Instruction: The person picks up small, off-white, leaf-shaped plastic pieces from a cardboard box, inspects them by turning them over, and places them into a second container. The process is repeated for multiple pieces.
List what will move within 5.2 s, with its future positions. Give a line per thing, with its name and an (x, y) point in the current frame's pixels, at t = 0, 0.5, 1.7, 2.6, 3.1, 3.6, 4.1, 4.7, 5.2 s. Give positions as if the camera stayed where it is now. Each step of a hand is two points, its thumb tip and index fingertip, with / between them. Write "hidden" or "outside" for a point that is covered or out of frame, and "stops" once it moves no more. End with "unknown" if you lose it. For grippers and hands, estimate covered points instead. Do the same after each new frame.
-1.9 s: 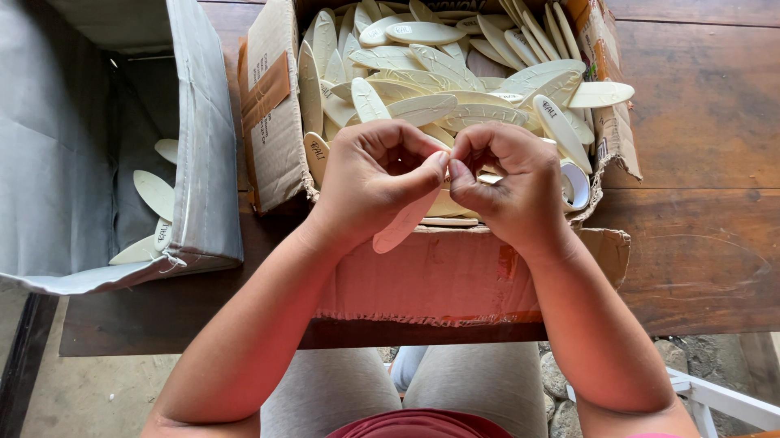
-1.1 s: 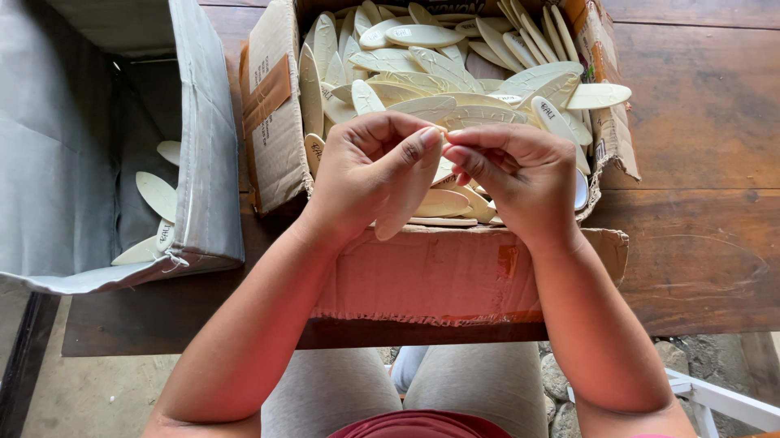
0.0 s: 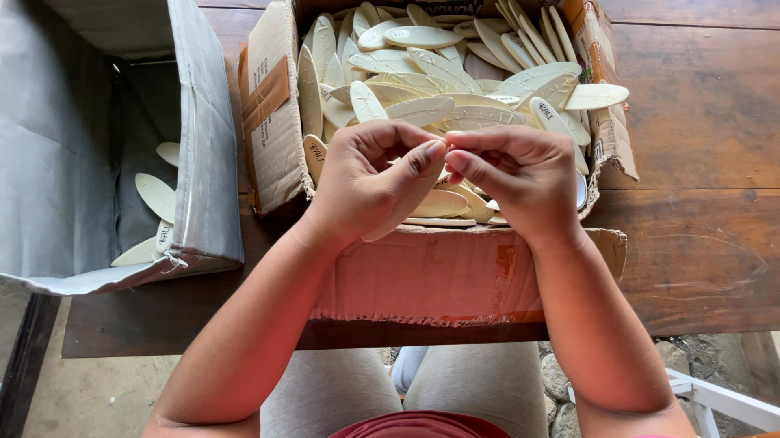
off-white leaf-shaped plastic piece: (408, 195) (410, 195) (412, 201) (430, 179) (426, 174) (429, 177) (427, 171) (429, 182) (429, 179)
left hand: (446, 146)/(451, 142) (445, 148)/(448, 145) (456, 154)/(455, 140) (460, 184)/(458, 164) (458, 179)/(455, 162) (459, 188)/(458, 173) (455, 176)/(452, 165) (460, 193)/(458, 183) (470, 180)/(474, 171)
right hand: (453, 161)/(454, 143) (465, 139)/(457, 140) (458, 154)/(457, 167) (481, 129)/(480, 177) (466, 158)/(467, 171) (477, 165)/(465, 174) (479, 157)/(462, 172) (483, 164)/(471, 184) (479, 174)/(469, 188)

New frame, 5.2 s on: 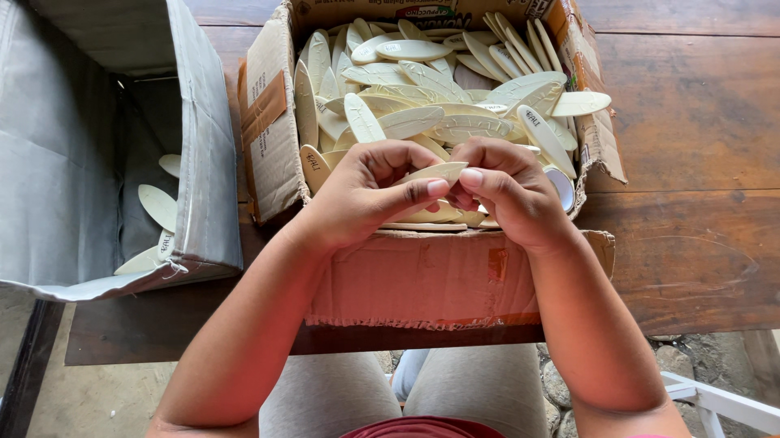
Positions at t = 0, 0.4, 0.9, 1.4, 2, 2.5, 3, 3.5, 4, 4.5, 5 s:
off-white leaf-shaped plastic piece: (419, 184) (418, 180) (419, 183) (418, 178) (403, 158) (402, 163) (404, 165) (402, 158) (403, 162) (403, 159) (402, 166)
left hand: (457, 184)/(461, 176) (459, 181)/(464, 176) (455, 185)/(461, 175) (456, 181)/(460, 171) (437, 159)/(436, 147) (440, 163)/(437, 151) (442, 164)/(438, 154) (440, 157)/(435, 143) (437, 163)/(433, 150) (435, 158)/(433, 151) (436, 161)/(434, 160)
right hand: (467, 178)/(459, 192) (471, 163)/(462, 190) (468, 175)/(464, 193) (473, 158)/(466, 190) (458, 158)/(457, 142) (457, 138)/(456, 135) (461, 133)/(451, 141) (454, 138)/(457, 129) (456, 134)/(457, 135) (466, 126)/(455, 126) (461, 133)/(456, 136)

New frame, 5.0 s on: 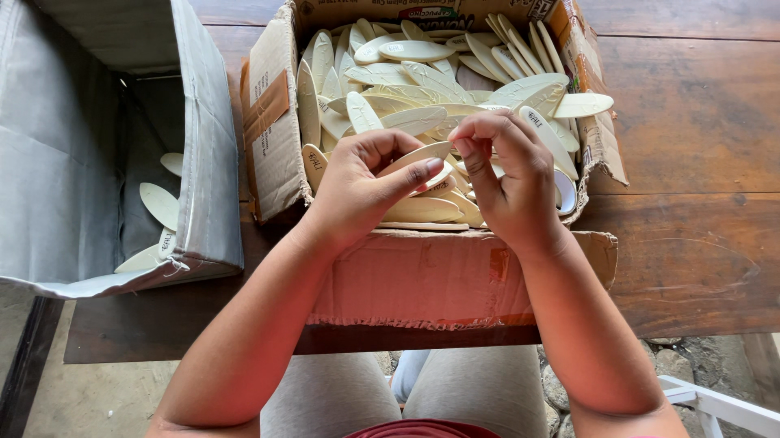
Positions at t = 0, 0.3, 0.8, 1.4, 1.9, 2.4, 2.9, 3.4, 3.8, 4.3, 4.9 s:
off-white leaf-shaped plastic piece: (405, 165) (405, 168) (416, 164) (450, 133) (457, 134) (447, 135) (452, 141) (357, 90) (74, 142) (71, 182) (126, 185)
gray fabric bin: (119, 147) (119, 147) (119, 147) (119, 147) (119, 147) (119, 147) (119, 147) (119, 147) (84, 159) (79, 160) (115, 150)
left hand: (439, 161)/(436, 160) (441, 165)/(439, 162) (438, 173)/(438, 149) (409, 134)/(436, 140) (435, 160)/(428, 115) (429, 151)/(424, 131) (422, 139)/(418, 139) (331, 88)/(329, 85) (11, 144)/(8, 139) (64, 200)/(42, 191) (242, 190)/(229, 171)
right hand: (464, 133)/(458, 136) (465, 136)/(457, 141) (442, 153)/(445, 141) (522, 103)/(509, 119) (463, 135)/(492, 110) (502, 108)/(492, 101) (504, 107)/(501, 87) (544, 97)/(547, 80) (531, 104)/(533, 87) (526, 104)/(529, 91) (515, 101)/(514, 90)

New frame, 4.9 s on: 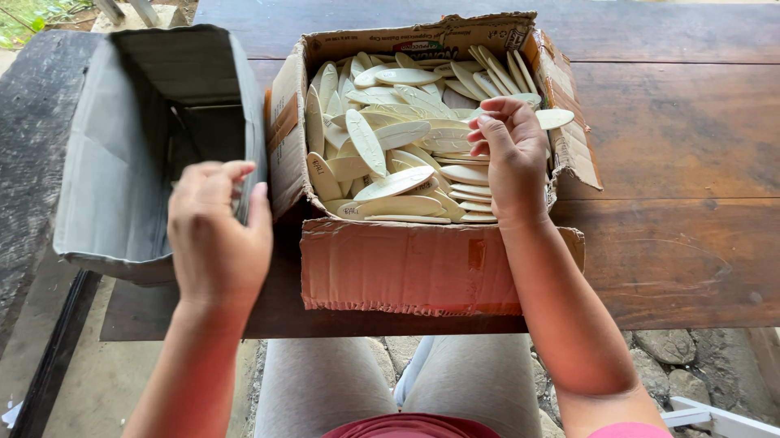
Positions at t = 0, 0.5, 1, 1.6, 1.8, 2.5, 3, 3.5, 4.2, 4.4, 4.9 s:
off-white leaf-shaped plastic piece: (165, 186) (197, 189) stops
off-white leaf-shaped plastic piece: (366, 142) (370, 141) (401, 119) (426, 134) (439, 133) (441, 139) (444, 138) (445, 148) (445, 151) (444, 153) (447, 145)
left hand: (258, 187)/(249, 171) (379, 139)/(355, 103) (408, 112)/(408, 118) (376, 118)/(405, 137) (381, 127)/(413, 128) (397, 135)/(417, 123) (402, 143)/(427, 168) (413, 168)/(441, 187) (423, 176)/(427, 200) (427, 178)/(421, 204) (410, 166)/(437, 185)
right hand: (486, 116)/(485, 107) (485, 117)/(485, 109) (437, 145)/(430, 135) (465, 140)/(455, 147) (473, 137)/(462, 143) (473, 140)/(463, 142) (475, 128)/(472, 131) (470, 128)/(463, 131) (466, 131)/(461, 135) (463, 131)/(460, 135) (471, 125)/(466, 128)

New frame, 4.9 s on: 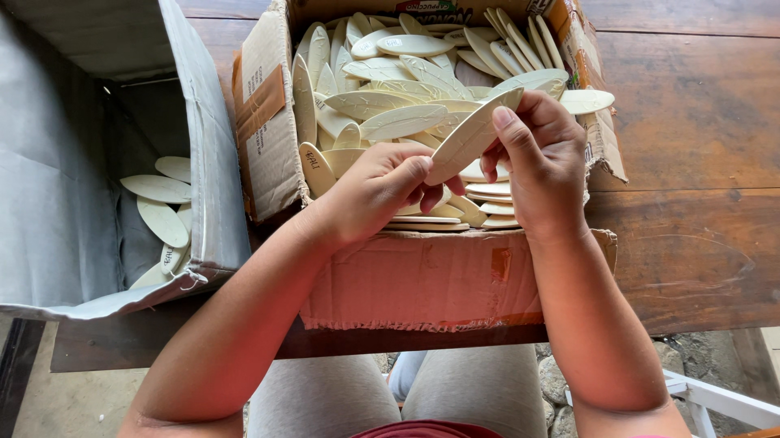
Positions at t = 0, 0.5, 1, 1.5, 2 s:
left hand: (431, 164)/(464, 187) (448, 138)/(441, 187) (448, 148)/(436, 192) (444, 157)/(436, 198) (434, 143)/(440, 174)
right hand: (502, 110)/(493, 113) (495, 134)/(463, 104) (505, 130)/(473, 108) (500, 126)/(478, 119) (511, 120)/(486, 104)

